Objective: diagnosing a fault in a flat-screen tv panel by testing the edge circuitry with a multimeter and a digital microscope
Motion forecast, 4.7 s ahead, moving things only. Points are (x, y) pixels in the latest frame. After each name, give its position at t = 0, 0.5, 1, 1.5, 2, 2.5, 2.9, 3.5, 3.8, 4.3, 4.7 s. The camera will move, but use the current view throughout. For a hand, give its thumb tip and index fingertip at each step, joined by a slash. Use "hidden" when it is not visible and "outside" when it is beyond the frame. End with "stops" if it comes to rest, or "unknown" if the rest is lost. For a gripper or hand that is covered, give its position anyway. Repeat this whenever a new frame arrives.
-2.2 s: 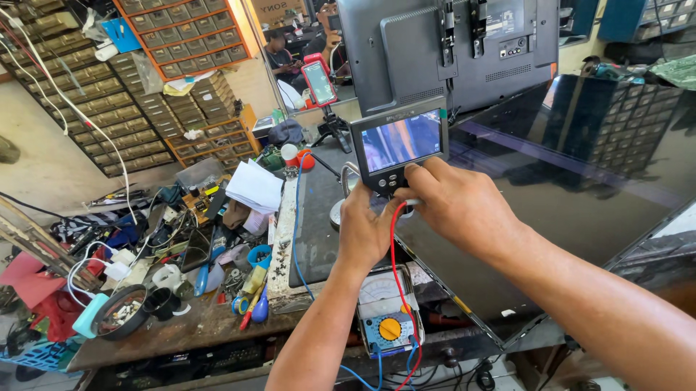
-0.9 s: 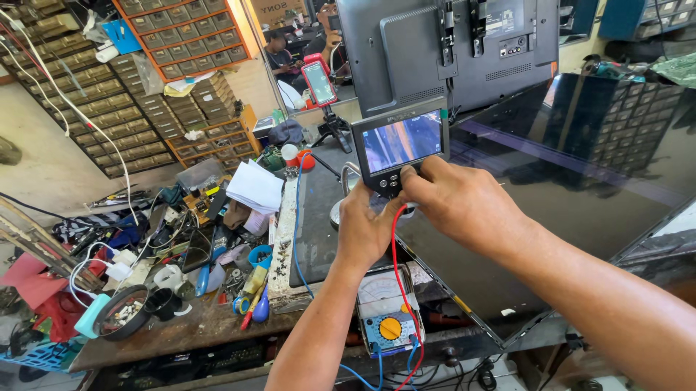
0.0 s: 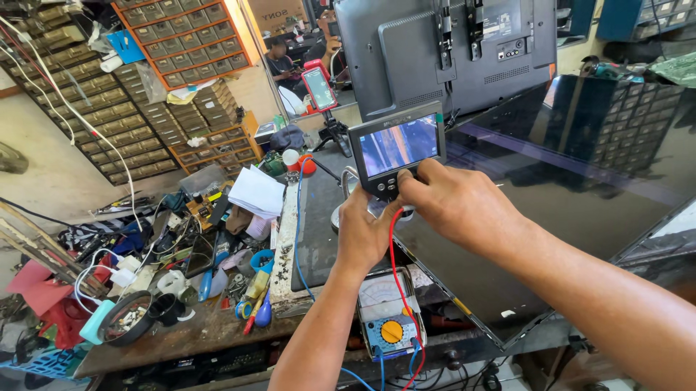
red multimeter test probe: (414, 206) (416, 205) (435, 216) (490, 249) (464, 251) (454, 239) (449, 253) (442, 274) (442, 271) (442, 267) (440, 265)
black flat-screen TV panel: (554, 197) (554, 197) (554, 197) (554, 197) (535, 192) (537, 190) (551, 191) (546, 189) stops
left hand: (410, 202)/(390, 189) (410, 200)/(389, 188) (415, 204)/(390, 184) (411, 291)/(410, 287) (440, 299)/(425, 279) (441, 299)/(426, 266) (429, 292)/(423, 265) (404, 246)/(401, 239) (411, 249)/(407, 233) stops
right hand: (424, 192)/(406, 187) (420, 200)/(405, 190) (412, 205)/(410, 176) (487, 253)/(470, 247) (445, 256)/(440, 247) (427, 245)/(421, 236) (428, 258)/(422, 248) (430, 292)/(426, 276) (425, 299)/(422, 272) (424, 296)/(420, 268) (424, 296)/(416, 265)

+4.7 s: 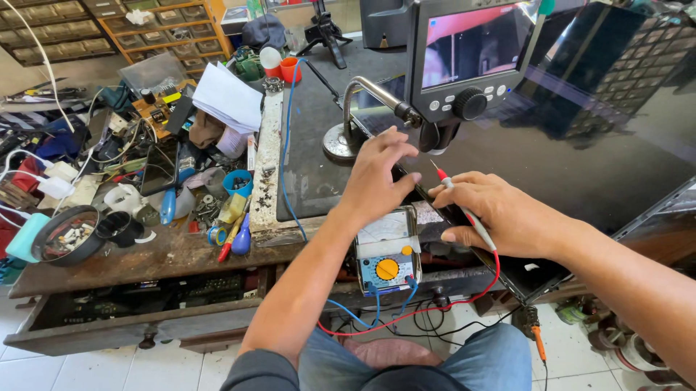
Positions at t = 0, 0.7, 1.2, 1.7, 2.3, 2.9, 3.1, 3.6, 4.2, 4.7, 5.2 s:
red multimeter test probe: (464, 209) (423, 211) (369, 215) (376, 214) (386, 222) (384, 218) (382, 217) (377, 211) stops
black flat-screen TV panel: (582, 129) (577, 129) (575, 133) (575, 135) (589, 138) (594, 142) (592, 142) (602, 140) stops
left hand: (425, 189)/(421, 162) (435, 234)/(412, 178) (377, 216)/(370, 206) (391, 209)/(383, 203) (406, 210)/(399, 203) (404, 204)/(399, 205) (400, 203)/(396, 204) (395, 195)/(389, 199) stops
right hand: (441, 241)/(433, 205) (433, 214)/(412, 193) (454, 196)/(423, 197) (462, 200)/(427, 195) (466, 199)/(434, 197) (455, 200)/(430, 194) (455, 201)/(430, 195) (439, 231)/(429, 195) (444, 236)/(430, 198) stops

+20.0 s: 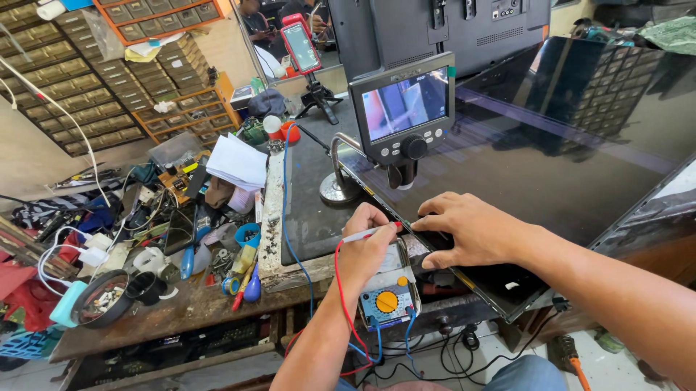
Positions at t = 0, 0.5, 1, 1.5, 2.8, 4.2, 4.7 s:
red multimeter test probe: (372, 232) (371, 233) (373, 231) (374, 233) (370, 237) (371, 237) (327, 239)
left hand: (391, 226)/(389, 226) (391, 227)/(387, 226) (391, 226)/(389, 225) (393, 228)/(390, 228) (392, 228)/(383, 235) (392, 230)/(384, 236) (345, 222)/(344, 224)

